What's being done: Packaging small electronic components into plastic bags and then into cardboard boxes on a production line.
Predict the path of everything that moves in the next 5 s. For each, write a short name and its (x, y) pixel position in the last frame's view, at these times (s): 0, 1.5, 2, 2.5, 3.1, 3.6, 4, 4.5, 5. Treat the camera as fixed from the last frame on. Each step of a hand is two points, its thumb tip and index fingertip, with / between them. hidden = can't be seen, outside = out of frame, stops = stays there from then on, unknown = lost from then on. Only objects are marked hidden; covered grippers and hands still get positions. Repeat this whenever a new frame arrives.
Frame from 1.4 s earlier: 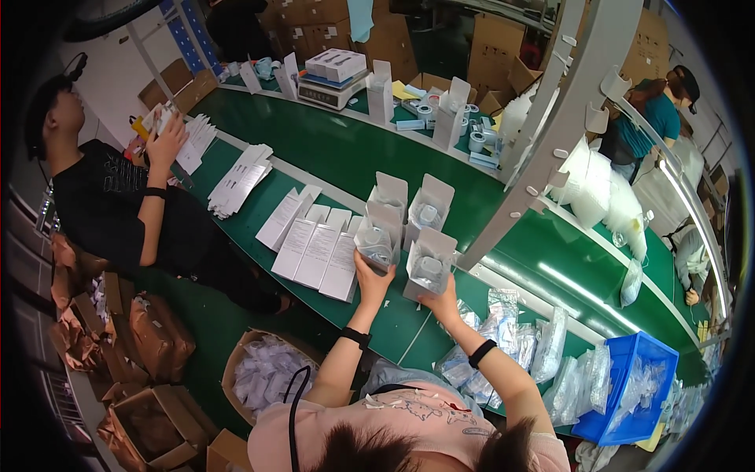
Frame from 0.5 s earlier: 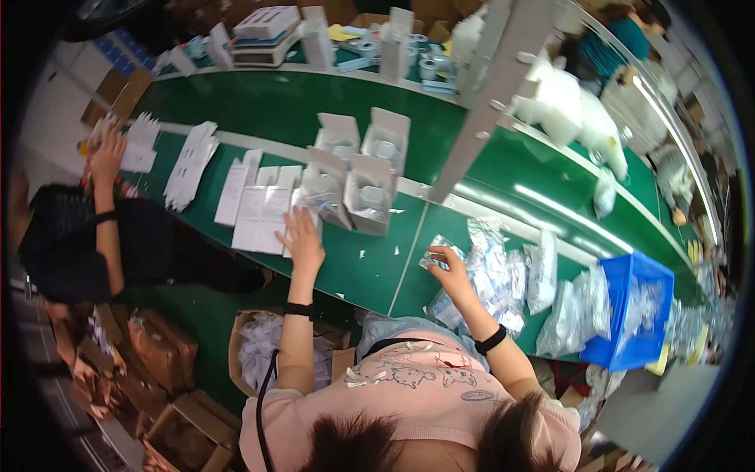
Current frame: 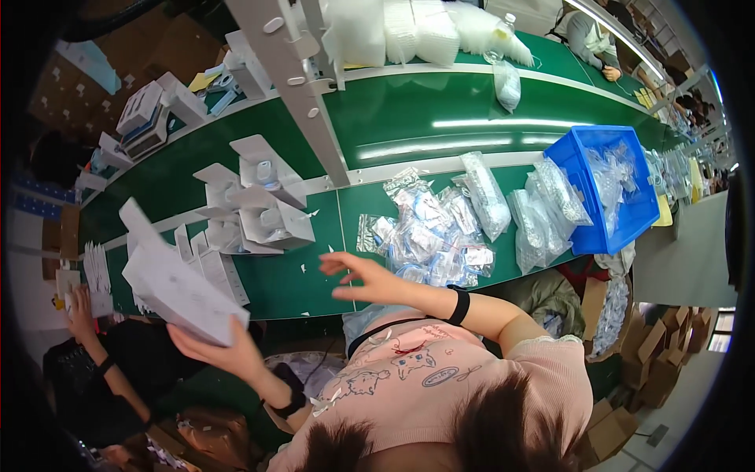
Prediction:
white carton: (179, 283) (342, 249) (327, 252) (324, 253) (336, 256) (313, 210) (291, 214) stops
white carton: (224, 277) (224, 277) (224, 277) (224, 277) (224, 277) (240, 276) (264, 310) (393, 211) (369, 207)
bubble-wrapped device: (485, 195) (350, 254) (340, 251) hidden hidden hidden hidden hidden hidden
bubble-wrapped device: (506, 84) (506, 84) (506, 84) (506, 84) (506, 84) (506, 84) (506, 84) (506, 84) (359, 103)
small clear accessory bag: hidden (471, 187) (455, 178) (324, 250) (340, 256) hidden hidden hidden hidden
left hand: (238, 315)/(185, 316) (355, 270)/(315, 255) (343, 267)/(320, 245) (329, 262)/(322, 241) (320, 271)/(308, 253) (262, 295)/(234, 276) (313, 327)/(271, 334) (402, 262)/(361, 203) (382, 248)/(353, 205)
right hand: (341, 290)/(328, 265) (411, 219)/(407, 191) (460, 178)/(468, 160) (349, 273)/(338, 266) (359, 275)/(350, 225) (334, 239)/(331, 190) (320, 249)/(324, 189) (398, 177)/(381, 173) (379, 160)/(366, 153)

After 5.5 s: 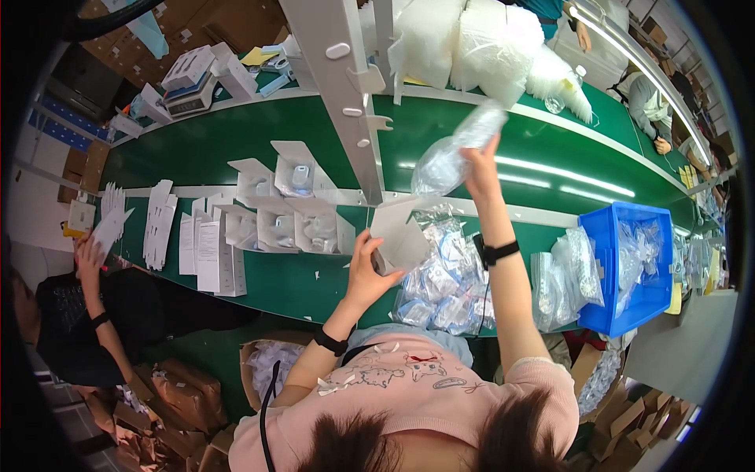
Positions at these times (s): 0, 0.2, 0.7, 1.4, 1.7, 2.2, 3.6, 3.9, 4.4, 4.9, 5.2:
white carton: (399, 236) (388, 234) (386, 265) (378, 280) (375, 272) (366, 282) (368, 278) (369, 292) (353, 301) (454, 182) (416, 125)
bubble-wrapped device: (458, 151) (454, 207) (383, 278) (372, 292) hidden hidden hidden hidden hidden hidden hidden
small clear accessory bag: hidden hidden hidden (452, 237) (409, 262) (375, 272) (375, 269) hidden hidden hidden hidden
left hand: (401, 273)/(377, 238) (402, 267)/(368, 239) (401, 284)/(364, 265) (374, 268)/(366, 265) (370, 260)/(362, 256) (366, 262)/(360, 259) (364, 262)/(358, 259) (361, 275)/(354, 273) (340, 293)/(333, 281) (230, 171)/(217, 145) (278, 167)/(290, 147)
right hand: (458, 154)/(485, 121) (460, 206)/(497, 164) (421, 250)/(434, 224) (464, 222)/(469, 213) (433, 246)/(430, 233) (395, 292)/(377, 284) (399, 298)/(384, 283) (393, 308)/(390, 258) (382, 310)/(380, 263) (457, 221)/(466, 176) (416, 149)/(434, 110)

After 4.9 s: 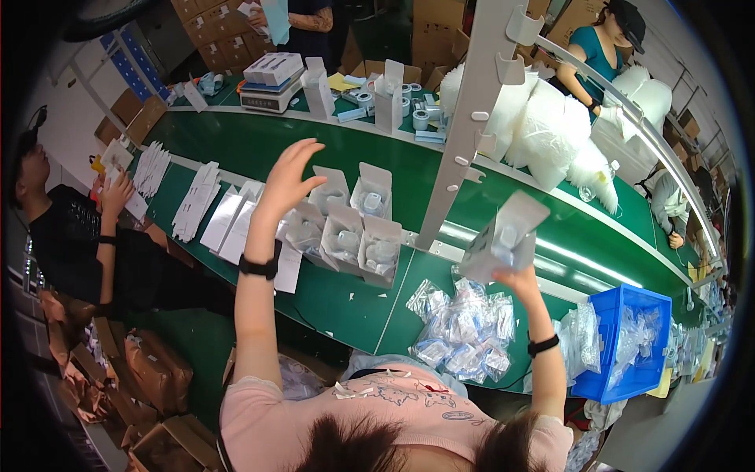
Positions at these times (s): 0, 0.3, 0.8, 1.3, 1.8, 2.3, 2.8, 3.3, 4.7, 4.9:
white carton: (304, 231) (304, 231) (304, 231) (304, 231) (304, 231) (314, 199) (323, 156) stops
white carton: (343, 238) (343, 238) (343, 238) (343, 238) (343, 238) (353, 205) (346, 160) (347, 172) stops
white carton: (330, 191) (330, 191) (336, 192) (330, 150) (331, 120) (331, 120) (331, 120) (331, 120) hidden hidden
white carton: (373, 195) (373, 195) (371, 199) (359, 146) (350, 126) (350, 126) (350, 126) (350, 126) hidden hidden
white carton: (380, 250) (380, 250) (380, 250) (380, 250) (382, 251) (500, 239) (456, 193) (409, 150) stops
white carton: (504, 242) (477, 188) (466, 192) (379, 158) stops
white carton: hidden hidden hidden hidden hidden hidden (330, 255) (332, 270) (436, 278) (424, 272)
bubble-wrapped device: hidden hidden hidden hidden hidden hidden hidden (549, 345) (507, 289) (467, 288)
left hand: (321, 175)/(319, 148) (355, 189)/(369, 176) (347, 183)/(350, 178) (332, 127)/(333, 122) (329, 224)/(348, 205) (333, 187)/(333, 186) (331, 137)/(333, 124) (334, 272)/(315, 239) (429, 309)/(412, 282) (426, 311)/(404, 288)
right hand: (493, 277)/(508, 242) (469, 210)/(491, 181) (448, 207)/(469, 176) (444, 280)/(443, 246) (385, 281)/(396, 229) (524, 264)/(533, 225) (482, 170)/(508, 157) (454, 272)/(460, 247) (489, 287)/(538, 263) (438, 289)/(490, 267)

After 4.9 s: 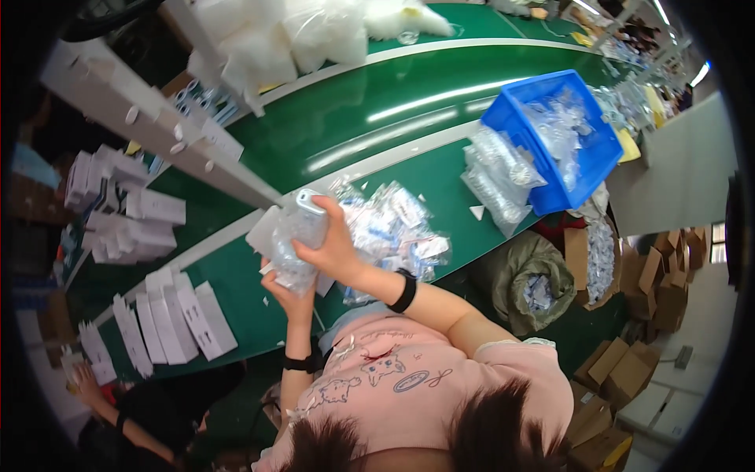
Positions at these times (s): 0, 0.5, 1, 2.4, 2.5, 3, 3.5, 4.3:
white carton: (278, 242) (294, 273) (288, 283) (324, 107) (319, 86) (152, 209) stops
white carton: (212, 321) (212, 321) (212, 321) (231, 306) (227, 306) (292, 295) (287, 297) (278, 271)
bubble-wrapped device: (300, 236) (301, 274) (292, 283) (330, 112) (325, 89) (293, 98) (293, 98) hidden
bubble-wrapped device: (507, 157) (507, 157) (507, 157) (507, 157) (507, 157) (507, 160) (497, 150) (265, 257)
left hand: (317, 267)/(278, 269) (319, 290)/(282, 288) (300, 290)/(292, 291) (247, 322)/(221, 301) (244, 324)/(217, 300) (293, 299)/(258, 277) (293, 288)/(258, 269) (316, 276)/(265, 270)
right hand: (295, 249)/(318, 191) (345, 256)/(337, 241) (400, 197)/(398, 178) (327, 149)/(343, 104) (318, 119)/(339, 81) (486, 136)/(488, 135) (500, 141)/(514, 113) (302, 259)/(286, 228)

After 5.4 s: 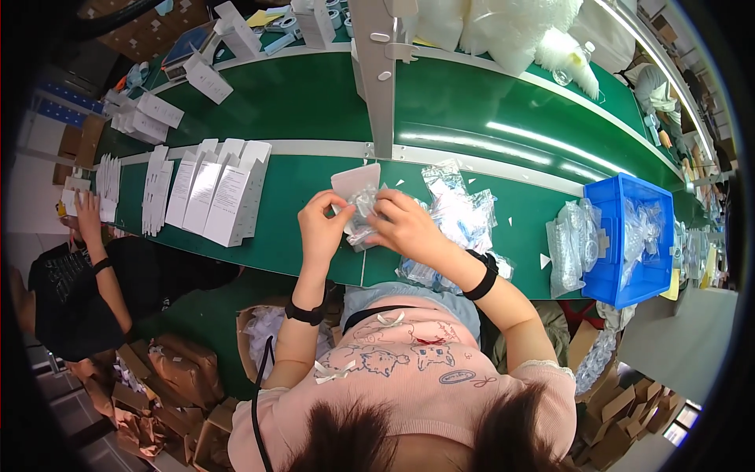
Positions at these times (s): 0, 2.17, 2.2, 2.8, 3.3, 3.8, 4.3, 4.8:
white carton: (360, 206) (364, 211) (364, 210) (382, 206) (486, 73) (436, 75) stops
white carton: (250, 191) (250, 191) (250, 191) (250, 191) (305, 187) (358, 240) (395, 195) (382, 197)
bubble-wrapped device: hidden (562, 250) (562, 250) (562, 250) (562, 250) (560, 250) (526, 193) (398, 195)
small clear accessory bag: (362, 217) (370, 211) (370, 210) (387, 214) hidden hidden hidden hidden
left hand: (349, 207)/(342, 206) (354, 217)/(346, 216) (355, 217)/(346, 216) (349, 213)/(337, 195) (303, 230)/(277, 193) (363, 241)/(353, 204) (395, 231)/(378, 180) (398, 233)/(360, 209)
right hand: (378, 237)/(367, 216) (374, 240)/(369, 227) (374, 240)/(370, 226) (394, 248)/(402, 183) (450, 96)/(485, 75) (547, 253)/(561, 245) (527, 198)/(571, 166) (388, 227)/(389, 201)

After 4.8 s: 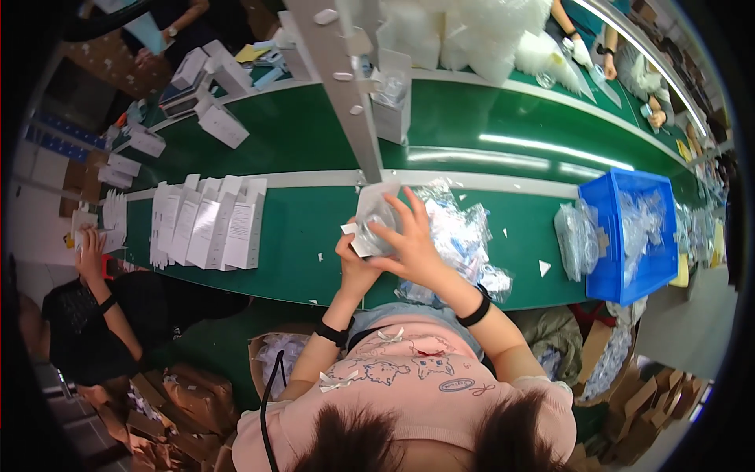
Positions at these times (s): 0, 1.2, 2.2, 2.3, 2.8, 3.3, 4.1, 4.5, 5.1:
white carton: (375, 222) (356, 235) (453, 92) (447, 93) (411, 99) stops
white carton: hidden (284, 228) (359, 230) (378, 240) (378, 245) (387, 235) (358, 230) (373, 232) (364, 239)
bubble-wrapped device: (572, 241) (572, 241) (572, 241) (572, 241) (575, 236) (457, 220) (362, 238) (374, 238) hidden
small clear accessory bag: hidden hidden hidden hidden hidden hidden hidden (465, 224) (367, 242)
left hand: (393, 255)/(353, 235) (345, 232)/(338, 232) (362, 274)/(354, 237) (370, 273)/(362, 232) (378, 245)/(355, 204) (391, 256)/(377, 210) (380, 257)/(340, 243) (387, 261)/(354, 241) (362, 242)/(355, 238)
right hand: (380, 251)/(378, 226) (369, 262)/(356, 253) (441, 104)/(479, 80) (445, 112)/(482, 84) (565, 250)/(579, 237) (460, 227)/(451, 196) (466, 201)/(479, 194) (472, 223)/(480, 221) (385, 254)/(380, 245)

